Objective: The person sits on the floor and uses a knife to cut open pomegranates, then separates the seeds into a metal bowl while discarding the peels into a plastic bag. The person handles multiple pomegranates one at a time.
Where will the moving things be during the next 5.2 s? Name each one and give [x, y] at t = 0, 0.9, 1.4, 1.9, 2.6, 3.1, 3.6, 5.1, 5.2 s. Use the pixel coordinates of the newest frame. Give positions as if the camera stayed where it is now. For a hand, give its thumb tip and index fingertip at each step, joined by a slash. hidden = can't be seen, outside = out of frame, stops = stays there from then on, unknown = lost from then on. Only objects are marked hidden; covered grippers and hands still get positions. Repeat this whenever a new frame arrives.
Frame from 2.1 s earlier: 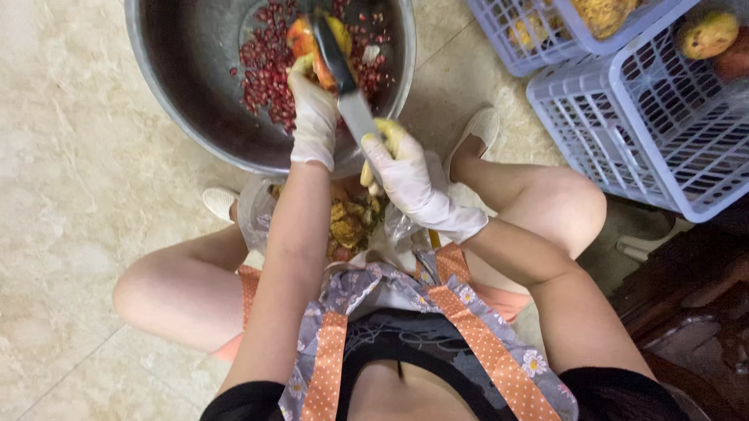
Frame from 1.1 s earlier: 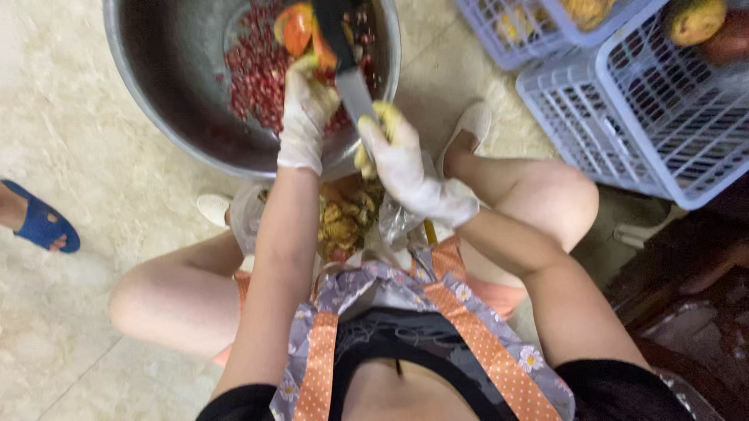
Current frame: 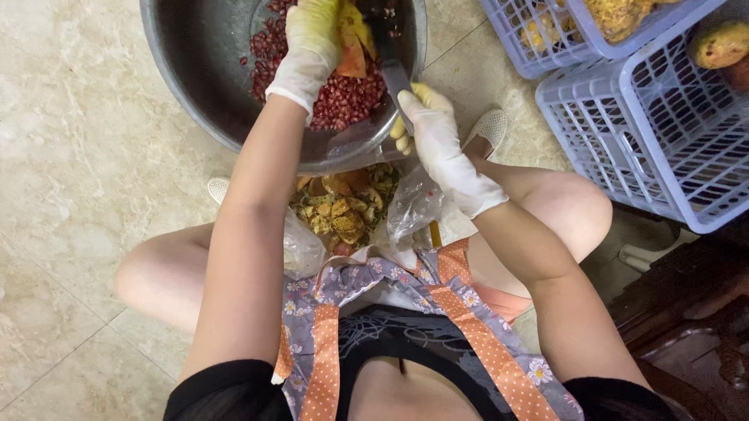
black-handled knife: [390, 66] [365, 72] [454, 100] [426, 114] [405, 127] [418, 111] [392, 137] [419, 90] [415, 110]
split-open orange pomegranate: [349, 35] [306, 46] [316, 87] [308, 91] [275, 83] [289, 88] [287, 84] [331, 143] [331, 140]
left hand: [339, 42]/[333, 2] [297, 41]/[272, 24] [312, 82]/[322, 74] [303, 100]/[318, 86] [278, 89]/[275, 73] [293, 96]/[292, 83] [287, 93]/[290, 81] [328, 108]/[336, 91] [309, 100]/[338, 94]
right hand: [406, 94]/[395, 90] [377, 96]/[364, 99] [381, 93]/[396, 88] [372, 95]/[377, 90] [353, 110]/[364, 108] [370, 87]/[378, 88] [351, 114]/[354, 99] [374, 72]/[365, 63] [362, 85]/[364, 84]

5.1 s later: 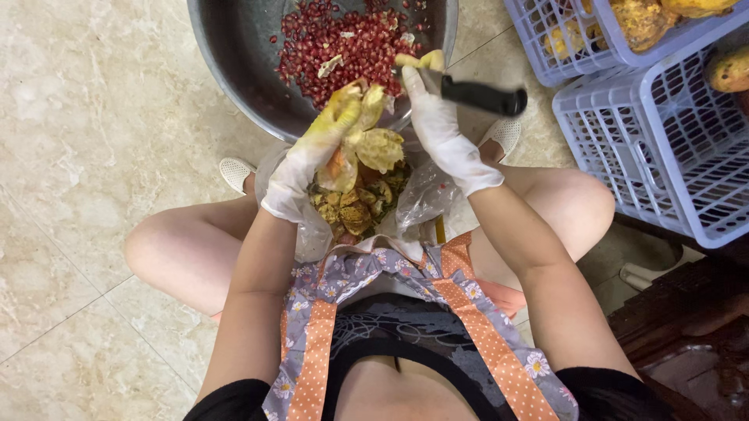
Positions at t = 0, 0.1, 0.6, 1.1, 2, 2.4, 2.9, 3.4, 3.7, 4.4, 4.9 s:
black-handled knife: [448, 89] [445, 108] [403, 142] [416, 115] [484, 100] [480, 135] [446, 145] [492, 130] [482, 130] [443, 112] [426, 105]
split-open orange pomegranate: [357, 134] [358, 132] [354, 133] [358, 138] [371, 217] stops
white pith scraps: [330, 66] [330, 66] [330, 66] [330, 66] [330, 66] [318, 48] [337, 24] [338, 23] [378, 20] [397, 57] [381, 80]
left hand: [356, 100]/[364, 85] [340, 90]/[366, 88] [342, 90]/[370, 110] [341, 95]/[369, 105] [347, 132]/[337, 112] [329, 54]/[332, 48] [349, 27]/[348, 22] [342, 42]/[346, 44] [380, 43]/[381, 32] [381, 47]/[383, 56] [394, 80]/[394, 74]
right hand: [406, 68]/[397, 59] [395, 79]/[396, 79] [365, 112]/[361, 80] [378, 91]/[380, 90] [432, 74]/[427, 59] [463, 85]/[458, 63] [455, 137]/[446, 70] [485, 96]/[480, 58] [476, 96]/[469, 60] [417, 95]/[421, 76] [405, 80]/[406, 81]

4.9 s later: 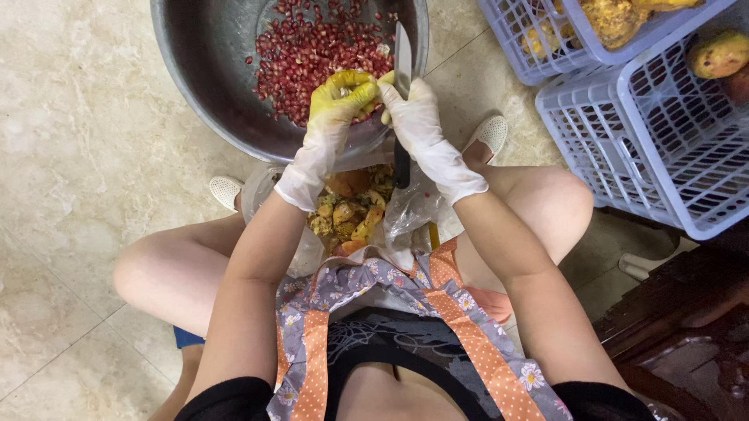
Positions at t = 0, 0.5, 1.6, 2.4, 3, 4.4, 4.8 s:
black-handled knife: [403, 108] [410, 106] [444, 120] [411, 123] [411, 127] hidden [665, 95]
blotchy yellow pomegranate: [719, 54] [719, 54] [719, 54] [719, 54] [719, 54] hidden [678, 88]
left hand: [368, 85]/[368, 79] [356, 94]/[359, 75] [349, 96]/[352, 89] [354, 100]/[350, 90] [341, 67]/[348, 58] [450, 142]/[459, 110] [473, 135]/[480, 110]
right hand: [379, 85]/[380, 86] [387, 80]/[389, 81] [419, 95]/[411, 90] [379, 107]/[379, 95] [382, 110]/[389, 94] [651, 77]/[670, 78] [628, 109]/[699, 78]

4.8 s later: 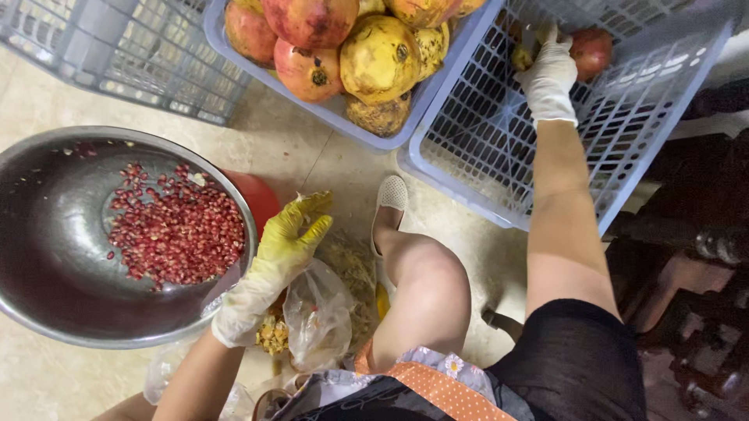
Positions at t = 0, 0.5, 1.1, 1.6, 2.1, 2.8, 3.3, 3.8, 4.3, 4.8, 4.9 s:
black-handled knife: [536, 53] [546, 95] [286, 225] [262, 256] [269, 263] [271, 254] [279, 249] [273, 250] [269, 248] [272, 249] [278, 250]
blotchy yellow pomegranate: [525, 54] [504, 66] [187, 258] [186, 266] [183, 250] [214, 265] [195, 265] [205, 265] [208, 262] [212, 259] [216, 253]
left hand: [328, 223]/[325, 198] [326, 217]/[326, 185] [175, 270]/[201, 226] [194, 273]/[179, 238] [229, 255]/[167, 230] [176, 260]/[232, 237] [207, 274]/[183, 234] [156, 262]/[210, 234] [186, 270]/[203, 232] [171, 259]/[221, 232] [178, 257]/[222, 228]
right hand: [511, 81]/[555, 22] [496, 84]/[521, 46] [236, 224]/[237, 196] [227, 263]/[218, 232] [216, 257]/[214, 223] [255, 271]/[227, 238] [245, 256]/[231, 222] [248, 262]/[229, 235] [249, 268]/[226, 229] [235, 256]/[223, 221] [232, 246]/[224, 216]

